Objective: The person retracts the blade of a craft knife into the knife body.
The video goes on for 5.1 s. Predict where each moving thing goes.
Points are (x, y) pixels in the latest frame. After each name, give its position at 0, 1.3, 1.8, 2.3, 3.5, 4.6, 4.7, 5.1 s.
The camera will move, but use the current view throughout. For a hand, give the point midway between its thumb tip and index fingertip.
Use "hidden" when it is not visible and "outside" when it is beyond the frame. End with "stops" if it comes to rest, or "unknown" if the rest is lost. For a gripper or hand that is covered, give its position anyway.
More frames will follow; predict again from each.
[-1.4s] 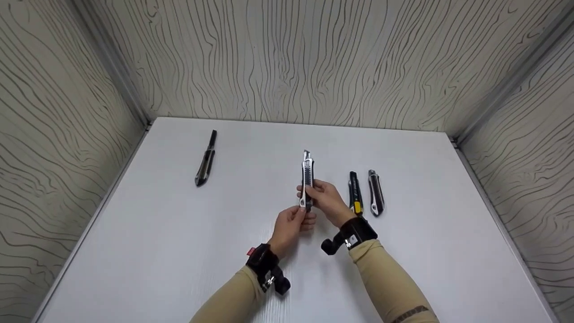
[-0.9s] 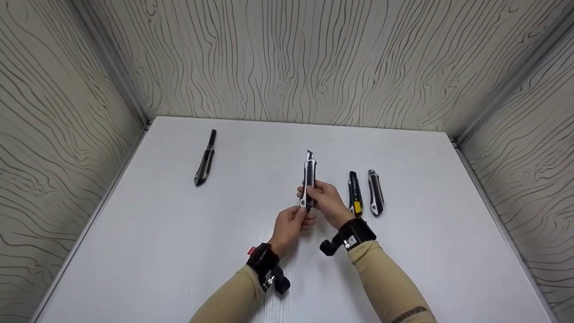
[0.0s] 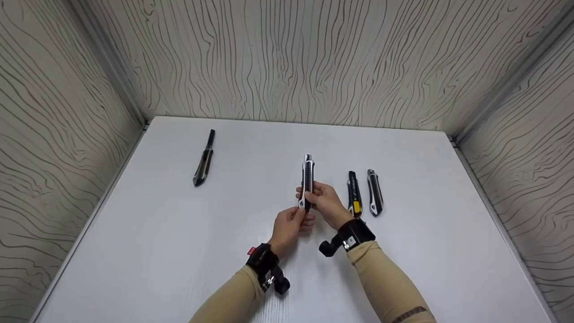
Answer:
silver and black craft knife: (307, 183) (310, 183) (324, 184) (332, 187) (331, 193) stops
left hand: (314, 218) (317, 218) (331, 221) (324, 219) (308, 213) (282, 197) (270, 194) (218, 185)
right hand: (311, 196) (314, 196) (327, 198) (337, 198) (339, 201) (334, 191) (326, 191) (296, 194)

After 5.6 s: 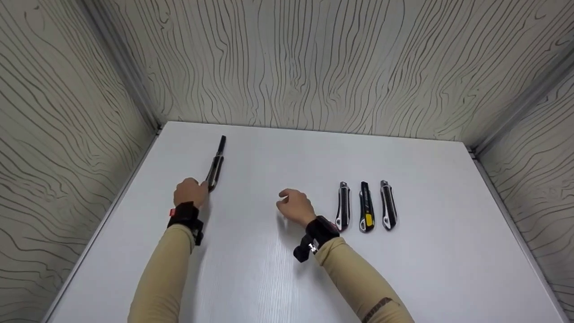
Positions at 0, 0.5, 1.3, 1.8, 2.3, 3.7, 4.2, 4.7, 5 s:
silver and black craft knife: (215, 170) (216, 169) (216, 169) (221, 164) (247, 166) (313, 190) (313, 198) stops
left hand: (210, 194) (218, 195) (220, 194) (226, 189) (250, 190) (319, 217) (319, 220) (322, 221) (323, 223)
right hand: (286, 207) (285, 207) (287, 208) (293, 205) (305, 203) (321, 186) (320, 190) stops

